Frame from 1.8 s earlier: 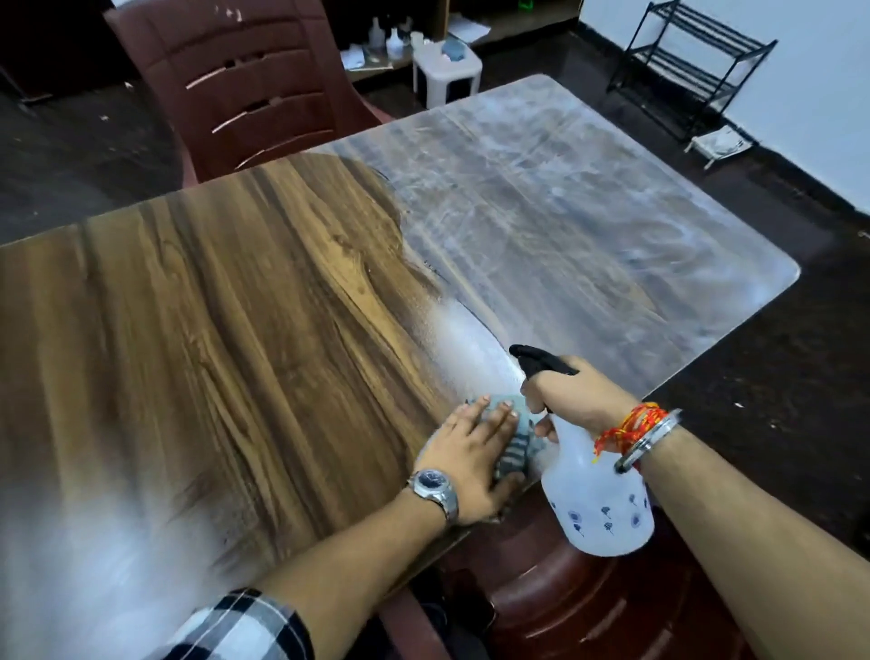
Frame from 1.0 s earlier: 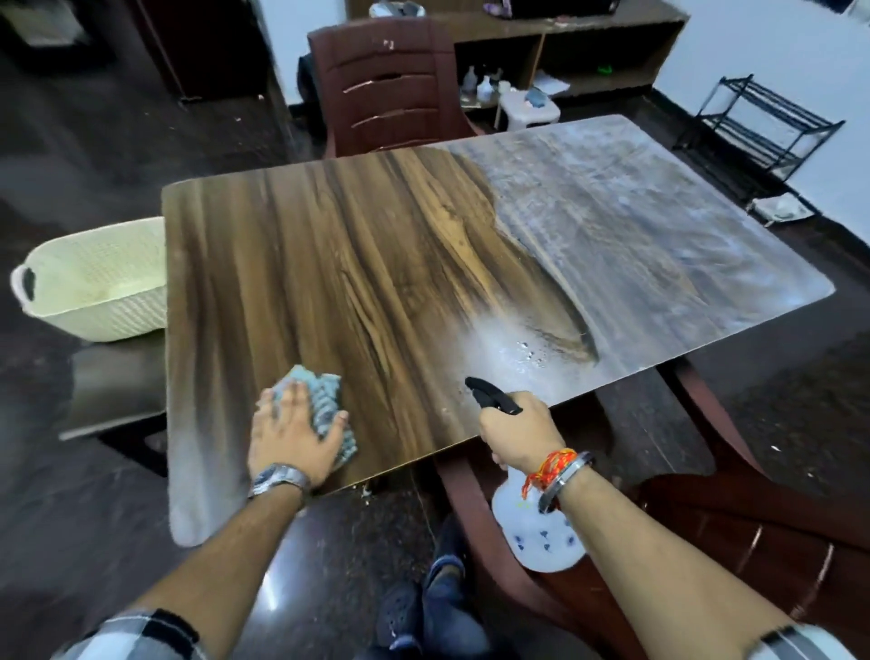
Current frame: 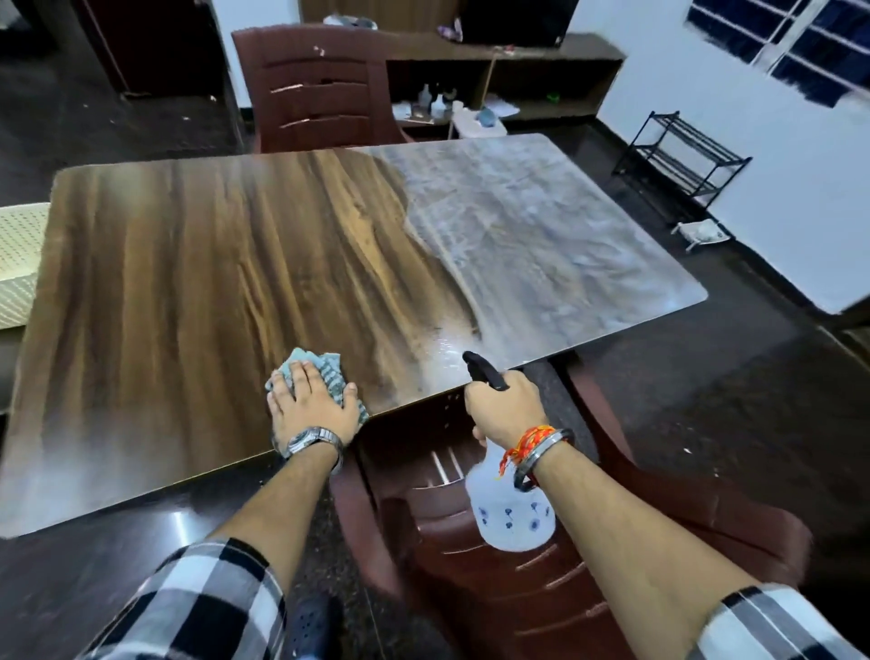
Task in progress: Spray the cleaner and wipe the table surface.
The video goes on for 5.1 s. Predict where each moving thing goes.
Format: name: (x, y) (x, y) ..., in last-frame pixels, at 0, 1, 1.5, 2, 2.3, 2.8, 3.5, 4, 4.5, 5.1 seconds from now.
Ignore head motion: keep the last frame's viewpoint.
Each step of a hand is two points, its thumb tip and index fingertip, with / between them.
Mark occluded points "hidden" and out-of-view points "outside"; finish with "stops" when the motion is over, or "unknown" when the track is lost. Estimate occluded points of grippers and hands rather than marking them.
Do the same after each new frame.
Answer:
white spray bottle with black nozzle: (507, 483) (706, 372) (719, 319) (662, 252) (624, 234) (598, 223) (596, 205) (546, 189) (491, 129) (478, 102)
blue-green striped cloth: (317, 385) (534, 314) (549, 316) (551, 323) (522, 321) (523, 310) (572, 298) (531, 308) (437, 242) (377, 149)
left hand: (351, 386)/(304, 367) (559, 308)/(520, 294) (567, 308)/(528, 303) (563, 307)/(527, 319) (529, 302)/(498, 323) (526, 291)/(503, 316) (567, 281)/(557, 307) (522, 289)/(523, 323) (436, 226)/(426, 251) (384, 137)/(360, 146)
right hand: (480, 398)/(484, 407) (664, 327)/(670, 332) (680, 288)/(678, 296) (623, 227)/(612, 240) (586, 218)/(584, 222) (574, 204)/(545, 221) (573, 210)/(572, 209) (521, 193)/(523, 185) (466, 125)/(464, 129) (448, 96)/(453, 97)

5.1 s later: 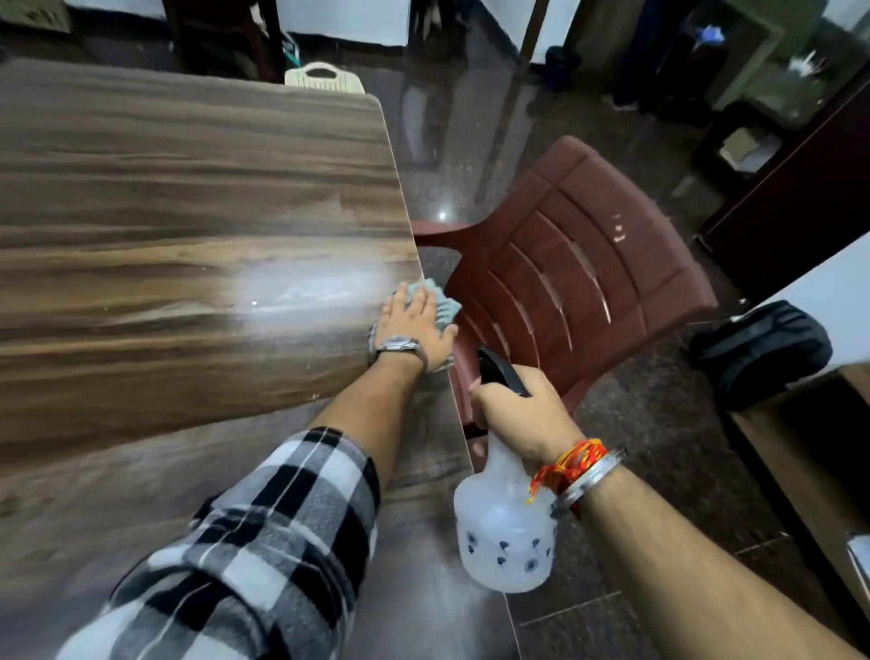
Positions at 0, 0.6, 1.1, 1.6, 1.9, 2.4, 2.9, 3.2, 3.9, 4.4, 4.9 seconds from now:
white spray bottle with black nozzle: (503, 506) (342, 487) (196, 572) outside outside outside outside outside (560, 601) outside outside
blue-green striped cloth: (424, 316) outside outside outside outside outside outside outside (404, 404) outside outside
left hand: (449, 325)/(425, 290) outside outside outside outside outside outside outside (436, 411)/(410, 370) (80, 659)/outside outside
right hand: (476, 396)/(482, 411) (304, 394)/(306, 399) (109, 479)/(134, 488) outside outside outside outside outside/(146, 641) (493, 488)/(512, 505) (328, 625)/(349, 629) outside

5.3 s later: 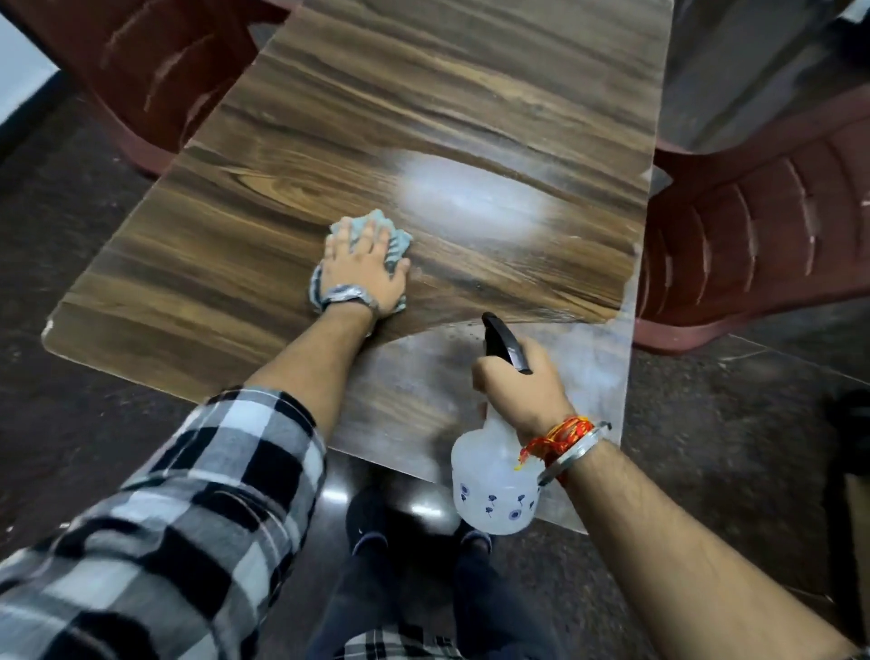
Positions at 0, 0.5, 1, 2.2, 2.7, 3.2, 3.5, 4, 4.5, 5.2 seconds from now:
white spray bottle with black nozzle: (496, 460) (600, 487) (681, 413) (714, 299) (662, 387) (601, 576) (636, 625) (703, 609) (740, 553) (671, 555)
blue-green striped cloth: (367, 253) (528, 309) (576, 309) (591, 219) (500, 329) (300, 386) (347, 392) (498, 430) (598, 343) (532, 470)
left hand: (404, 267)/(380, 235) (566, 328)/(554, 289) (615, 325)/(592, 287) (623, 220)/(595, 194) (532, 325)/(491, 297) (331, 374)/(283, 355) (380, 391)/(339, 361) (539, 429)/(501, 389) (637, 359)/(615, 318) (569, 488)/(533, 438)
right hand: (478, 373)/(486, 378) (606, 398)/(611, 408) (671, 314)/(653, 325) (688, 238)/(678, 247) (608, 320)/(617, 326) (561, 477)/(570, 480) (590, 511)/(601, 513) (661, 503)/(679, 513) (706, 460)/(715, 468) (614, 467)/(621, 474)

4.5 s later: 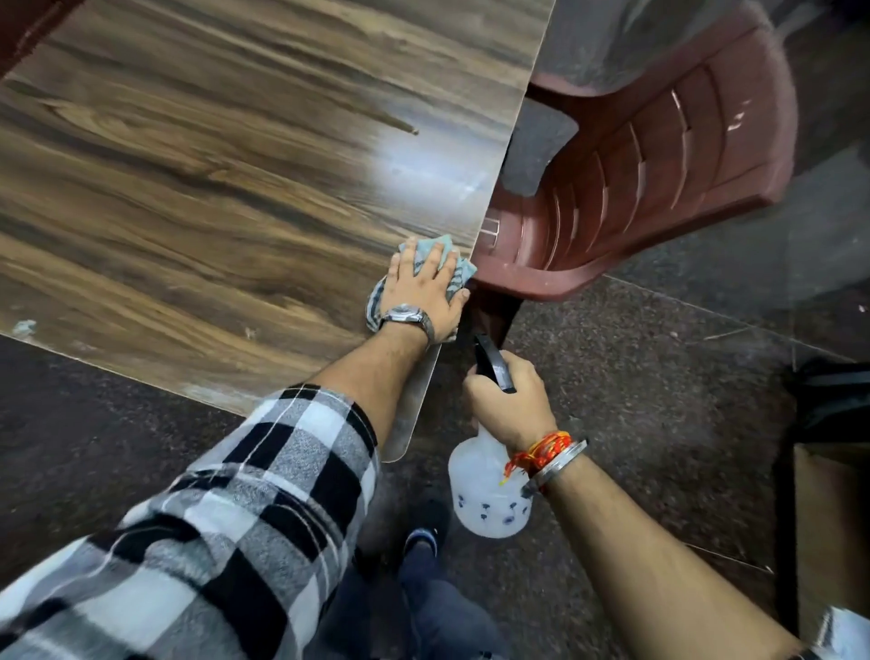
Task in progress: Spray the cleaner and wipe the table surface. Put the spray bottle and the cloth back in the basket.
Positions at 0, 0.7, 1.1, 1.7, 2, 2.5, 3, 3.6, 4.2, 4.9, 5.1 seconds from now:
white spray bottle with black nozzle: (489, 469) (405, 453) (322, 463) (82, 403) (28, 327) outside outside outside outside outside outside
blue-green striped cloth: (427, 276) (332, 390) (109, 327) outside outside outside outside outside outside outside outside
left hand: (463, 291)/(449, 252) (351, 412)/(335, 367) (105, 326)/(72, 296) outside outside outside outside outside outside outside outside
right hand: (471, 378)/(481, 386) (339, 375)/(351, 383) (232, 389)/(248, 391) outside outside outside outside outside outside outside outside

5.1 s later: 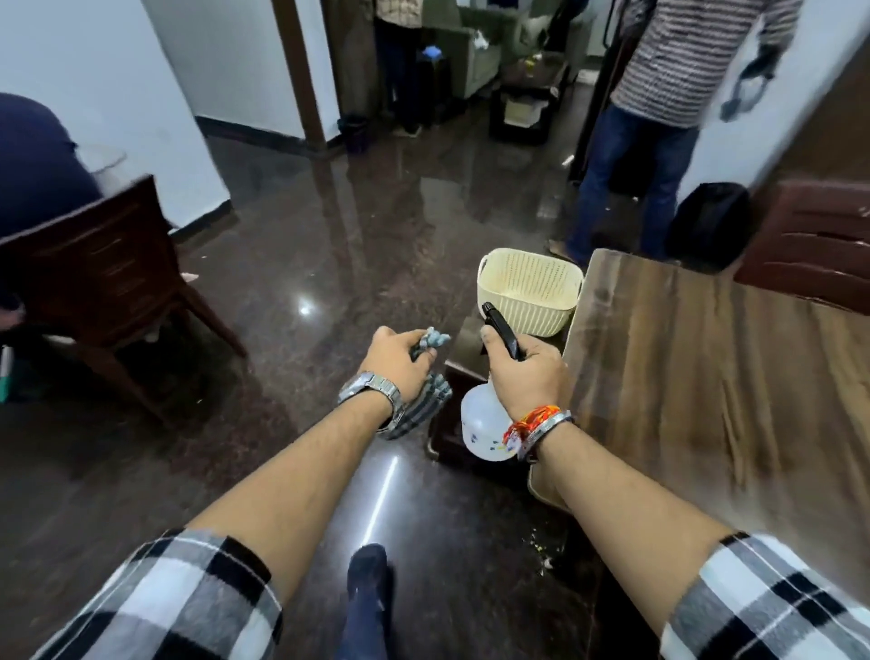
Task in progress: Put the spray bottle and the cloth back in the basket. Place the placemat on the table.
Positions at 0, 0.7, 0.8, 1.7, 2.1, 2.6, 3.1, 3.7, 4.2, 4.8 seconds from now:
white spray bottle with black nozzle: (492, 408) (525, 255) (533, 252) (539, 285) stops
blue-green striped cloth: (423, 388) (490, 280) (494, 282) (511, 313) (512, 296) stops
brown woven placemat: (469, 348) (469, 348) (469, 348) (469, 348) (469, 348) (505, 353) (502, 337) (554, 292) (831, 440) (829, 526)
left hand: (430, 344)/(428, 326) (497, 236)/(497, 231) (505, 236)/(504, 232) (512, 278)/(512, 277) (511, 264)/(509, 265) (469, 359)/(460, 351) (469, 335)/(474, 336) (554, 227)/(559, 223) (824, 372)/(843, 328) outside
right hand: (491, 327)/(513, 373) (544, 224)/(541, 238) (551, 228)/(548, 239) (547, 266)/(546, 272) (558, 258)/(560, 265) (524, 366)/(546, 375) (536, 350)/(540, 346) (656, 295)/(666, 288) (856, 532)/outside outside

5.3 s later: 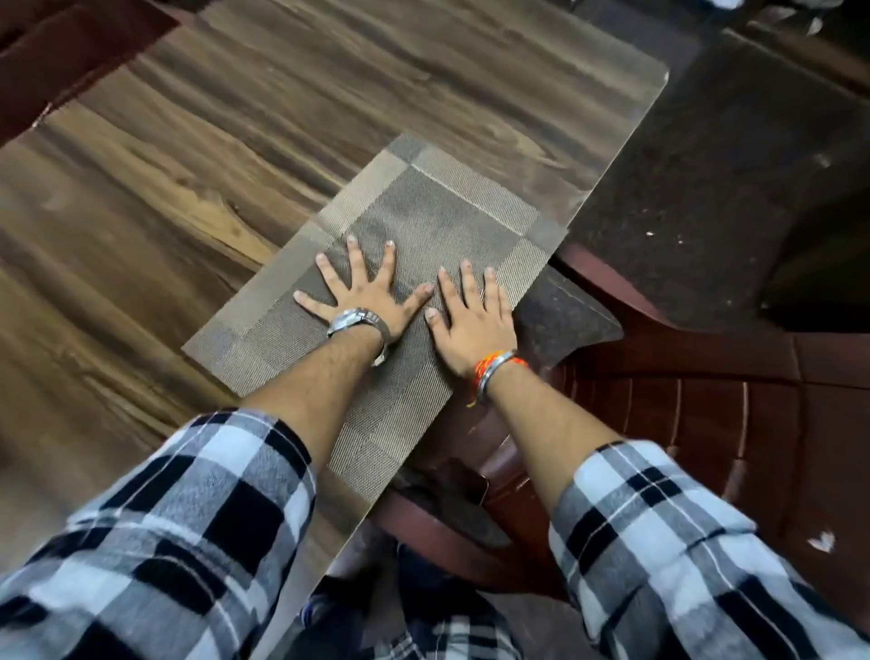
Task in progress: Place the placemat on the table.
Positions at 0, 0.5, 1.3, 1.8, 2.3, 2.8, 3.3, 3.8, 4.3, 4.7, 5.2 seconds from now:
brown woven placemat: (381, 310) (390, 290) (417, 281) stops
brown woven placemat: outside outside outside outside outside outside outside outside (66, 262) (114, 191) (131, 175)
left hand: (434, 286)/(392, 246) (441, 274)/(401, 232) (137, 440)/(66, 391) outside outside outside outside outside (87, 237)/(77, 200) (134, 171)/(125, 138) (150, 153)/(138, 123)
right hand: (431, 310)/(446, 269) (437, 291)/(452, 253) (163, 403)/(164, 333) outside (24, 587)/(44, 535) outside outside outside/(29, 376) (86, 275)/(122, 232) (136, 208)/(168, 171) (156, 189)/(182, 153)

